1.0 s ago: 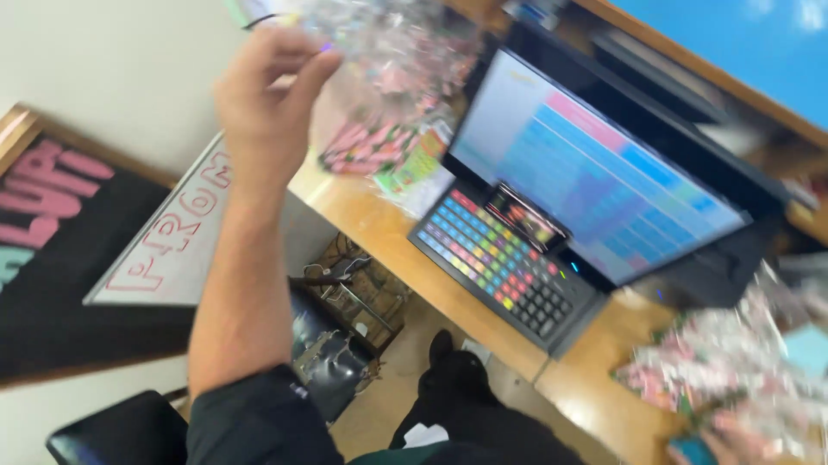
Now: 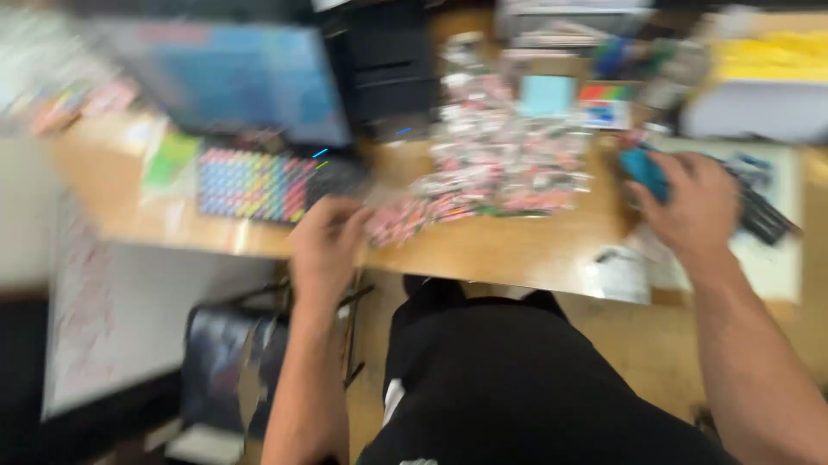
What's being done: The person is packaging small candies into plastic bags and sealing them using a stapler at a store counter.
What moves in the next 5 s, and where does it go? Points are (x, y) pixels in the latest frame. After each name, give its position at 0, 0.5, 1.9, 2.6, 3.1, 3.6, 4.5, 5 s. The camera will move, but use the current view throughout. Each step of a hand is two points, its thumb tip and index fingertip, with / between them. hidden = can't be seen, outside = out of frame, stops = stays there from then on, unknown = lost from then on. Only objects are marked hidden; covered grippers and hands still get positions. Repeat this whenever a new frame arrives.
blue stapler: (649, 176) (662, 184) (662, 184) (662, 184) (662, 184) (662, 184) (587, 205) (525, 260)
clear bag of pink candies: hidden (524, 197) (482, 250) (482, 253) (478, 254) (493, 254) (497, 259) (491, 266)
left hand: (371, 207)/(367, 211) (356, 217)/(328, 193) (463, 236)/(453, 208) (460, 241)/(465, 227) (442, 235)/(456, 234) (487, 246)/(487, 236) (490, 250)/(489, 247) (492, 253)/(491, 251)
right hand: (638, 185)/(656, 155) (497, 194)/(501, 176) (532, 222)/(514, 214) (517, 232)/(514, 214) (517, 242)/(510, 230) (518, 243)/(516, 231) (571, 228)/(584, 188) (539, 263)/(535, 241)

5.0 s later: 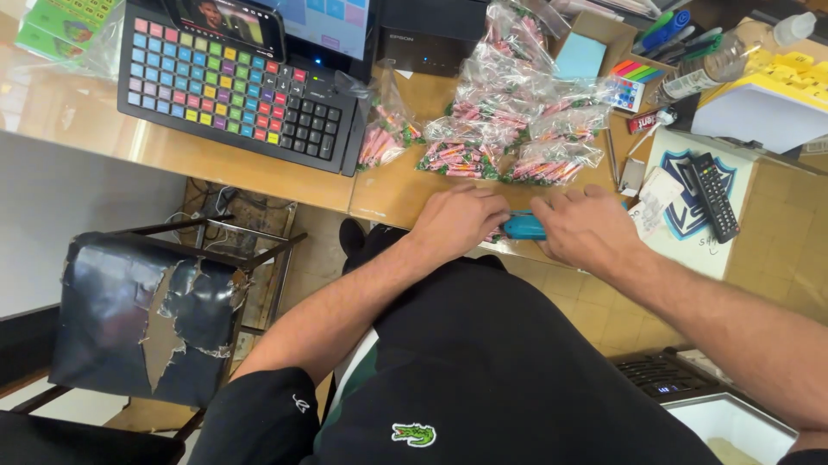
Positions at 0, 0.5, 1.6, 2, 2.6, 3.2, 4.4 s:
blue stapler: (530, 227) (543, 210) (627, 237) (514, 204) (507, 235) (547, 217) (547, 217)
clear bag of pink candies: (497, 230) (484, 222) (550, 183) (574, 169) stops
clear bag of pink candies: (386, 132) (386, 132) (386, 132) (386, 132) (384, 120) (489, 215) (454, 191)
left hand: (506, 217)/(501, 214) (482, 208)/(481, 196) (531, 171)/(531, 169) (512, 166)/(505, 139) (391, 132)/(384, 136) (507, 225)/(493, 181) (449, 150)/(444, 146)
right hand: (545, 232)/(545, 209) (548, 219)/(550, 187) (608, 249)/(616, 225) (506, 222)/(513, 189) (487, 250)/(510, 208) (508, 216)/(512, 192) (510, 163)/(498, 161)

